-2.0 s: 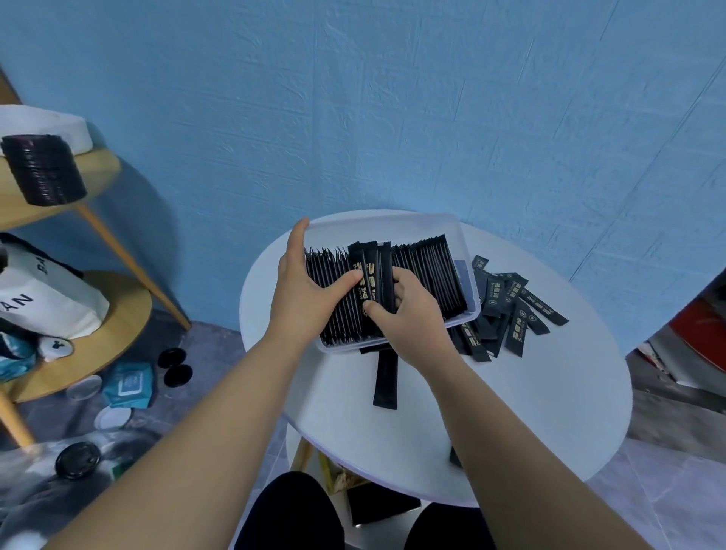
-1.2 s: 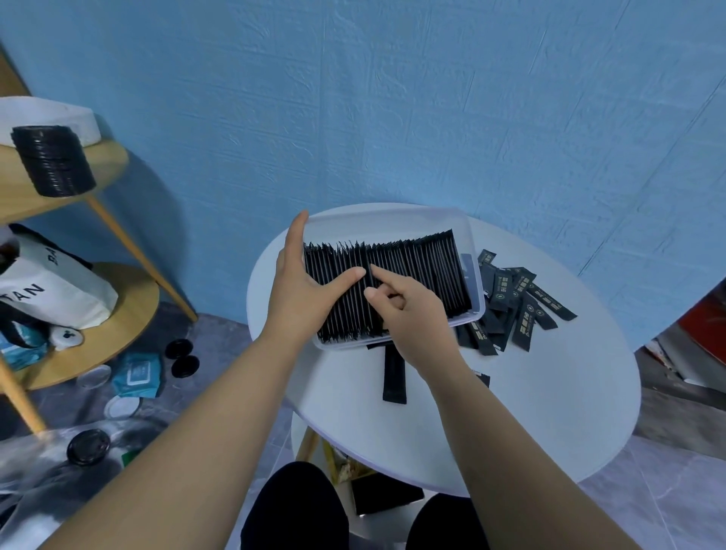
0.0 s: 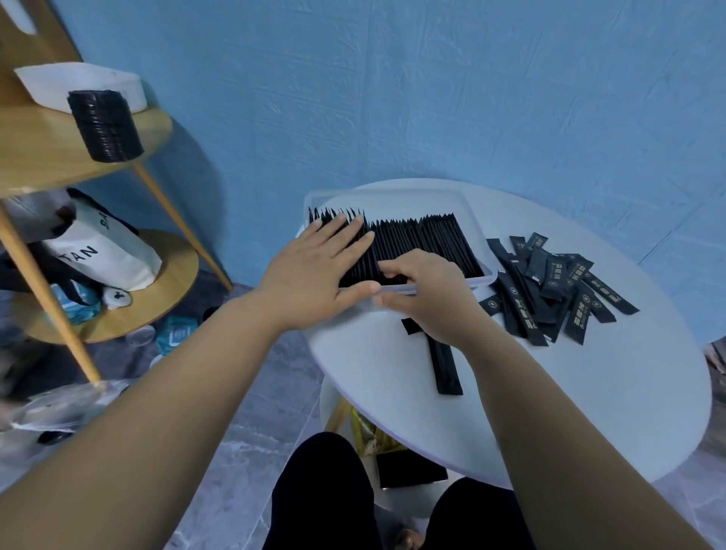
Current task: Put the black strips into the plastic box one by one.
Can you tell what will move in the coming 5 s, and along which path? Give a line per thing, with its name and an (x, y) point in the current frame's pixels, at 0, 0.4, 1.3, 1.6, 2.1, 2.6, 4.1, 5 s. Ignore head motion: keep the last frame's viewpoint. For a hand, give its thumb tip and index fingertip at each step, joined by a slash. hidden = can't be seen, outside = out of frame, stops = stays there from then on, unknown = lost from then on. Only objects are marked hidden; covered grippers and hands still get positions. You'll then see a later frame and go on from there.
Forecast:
clear plastic box of black strips: (397, 247) (387, 247) (415, 262) stops
black strip: (505, 439) (505, 439) (521, 406) (523, 383) (522, 381) (452, 324) (429, 212) (405, 254)
black strip with gold print: (414, 325) (414, 325) (414, 325) (414, 325) (414, 325) (430, 326) hidden hidden
left hand: (384, 282)/(372, 228) (388, 285)/(376, 231) (383, 284)/(373, 232) (381, 283)/(371, 234) (382, 283)/(371, 235) (382, 284)/(371, 235) (410, 309)/(404, 251) (412, 310)/(406, 249)
right hand: (371, 292)/(373, 258) (373, 275)/(372, 254) (507, 391)/(522, 348) (507, 365)/(534, 335) (518, 390)/(523, 360) (447, 329)/(446, 307) (420, 228)/(416, 224) (410, 280)/(411, 249)

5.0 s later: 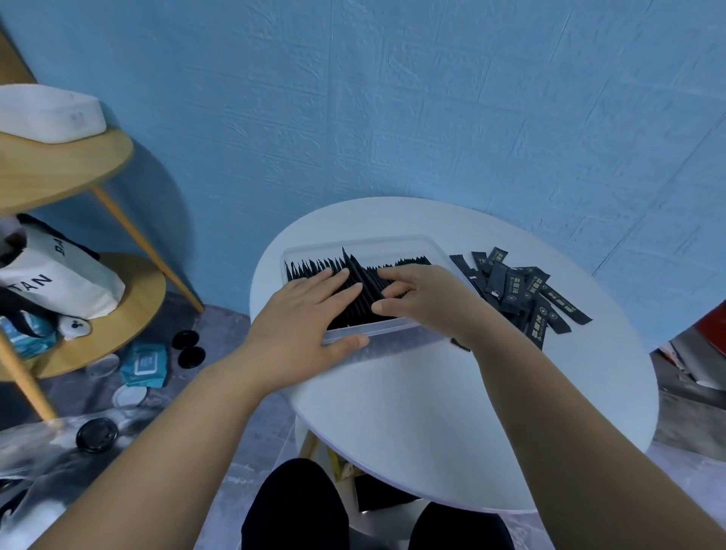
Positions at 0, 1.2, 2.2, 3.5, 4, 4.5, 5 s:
bunch of black strips: hidden hidden hidden (542, 326) (531, 336) (521, 264) (397, 264)
left hand: (368, 336)/(366, 273) (398, 337)/(382, 265) (395, 341)/(386, 268) stops
right hand: (370, 303)/(371, 271) (380, 321)/(376, 310) (529, 344)/(520, 325) (528, 337)/(542, 351) (506, 346)/(513, 350) (505, 266)/(506, 288) (389, 268)/(389, 265)

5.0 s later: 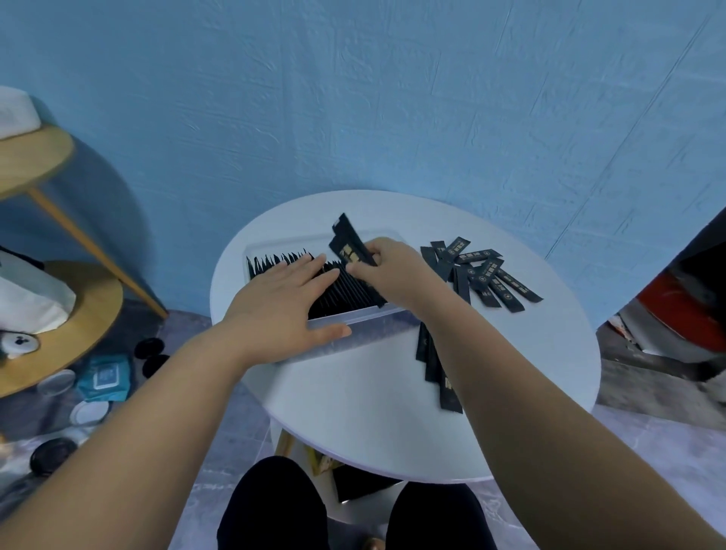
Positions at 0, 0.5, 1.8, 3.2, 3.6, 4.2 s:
bunch of black strips: (356, 254) (343, 254) (341, 286) (340, 278) hidden hidden
left hand: (351, 329)/(344, 258) (349, 326)/(341, 253) (362, 338)/(344, 248) (353, 335)/(361, 270) (348, 334)/(355, 273) (359, 330)/(353, 260)
right hand: (348, 258)/(348, 256) (338, 268)/(345, 267) (366, 309)/(350, 288) (339, 266)/(317, 255) (349, 284)/(338, 276) (362, 305)/(353, 293)

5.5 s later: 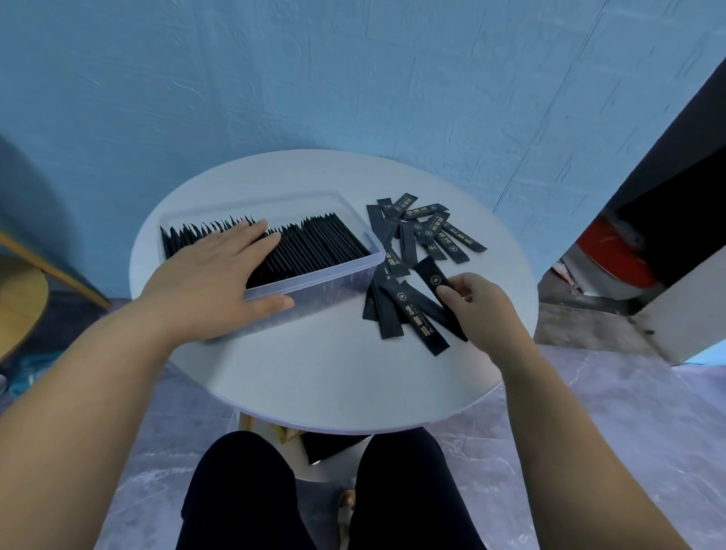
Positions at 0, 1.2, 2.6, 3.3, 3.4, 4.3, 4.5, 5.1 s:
bunch of black strips: (440, 293) (403, 232) (320, 203) (301, 227) (302, 227) (291, 245) (289, 248) hidden
left hand: (288, 299)/(283, 221) (288, 298)/(283, 219) (307, 290)/(290, 218) (303, 293)/(287, 213) (299, 293)/(288, 212) (302, 293)/(289, 214) (302, 296)/(286, 210) (307, 291)/(297, 217)
right hand: (438, 284)/(439, 288) (391, 234)/(390, 239) (294, 197)/(299, 199) (299, 230)/(302, 250) (307, 237)/(305, 250) (295, 249)/(290, 245) (292, 257)/(288, 254) (295, 272)/(295, 262)

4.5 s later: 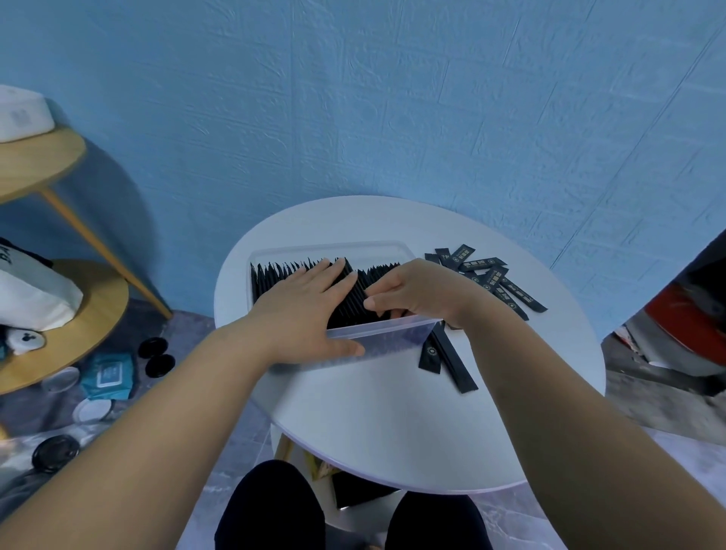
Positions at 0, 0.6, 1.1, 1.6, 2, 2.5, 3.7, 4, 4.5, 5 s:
clear plastic box of black strips: (343, 301) (341, 301) (341, 299) (332, 303) stops
bunch of black strips: (453, 358) (453, 358) (447, 353) (457, 353) (473, 358) (463, 358) (480, 360) (481, 340) (367, 261) (375, 269)
left hand: (367, 341)/(360, 259) (372, 337)/(369, 266) (372, 340)/(370, 266) (358, 350)/(364, 266) (354, 353)/(359, 267) (353, 355)/(357, 270) (354, 349)/(359, 269) (356, 350)/(358, 268) (358, 349)/(358, 266) (358, 341)/(356, 266)
right hand: (362, 303)/(357, 299) (365, 318)/(363, 307) (436, 357)/(436, 326) (434, 361)/(455, 319) (480, 371)/(485, 352) (437, 307)/(455, 327) (461, 364)/(480, 359) (462, 347)/(473, 349) (358, 274)/(361, 269) (360, 297)/(358, 285)

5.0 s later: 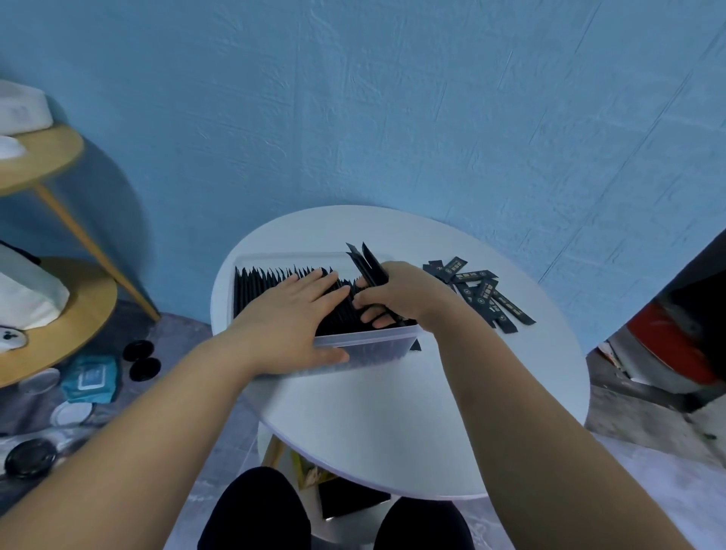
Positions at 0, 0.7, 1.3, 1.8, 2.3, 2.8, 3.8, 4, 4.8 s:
clear plastic box of black strips: (326, 310) (326, 310) (326, 310) (326, 310) (324, 311) (320, 308) (311, 311) (316, 310) (348, 306)
bunch of black strips: (373, 277) (365, 281) (361, 288) (357, 293) (359, 304) hidden hidden hidden hidden
black strip with gold lettering: (416, 345) (416, 345) (416, 345) (416, 345) (416, 345) (420, 339) (427, 328) (453, 341) (469, 358)
black strip: hidden hidden hidden hidden hidden hidden (490, 325) (487, 340) (486, 347)
left hand: (354, 346)/(354, 273) (354, 346)/(357, 275) (353, 346)/(356, 275) (352, 347)/(354, 274) (368, 363)/(363, 272) (366, 347)/(367, 271) (350, 352)/(349, 277) (367, 357)/(361, 277) (394, 342)/(388, 269)
right hand: (357, 304)/(355, 292) (365, 293)/(361, 302) (362, 307)/(361, 306) (355, 305)/(361, 314) (360, 324)/(359, 332) (364, 338)/(385, 332) (430, 349)/(417, 334) (460, 334)/(470, 307) (474, 315)/(489, 301)

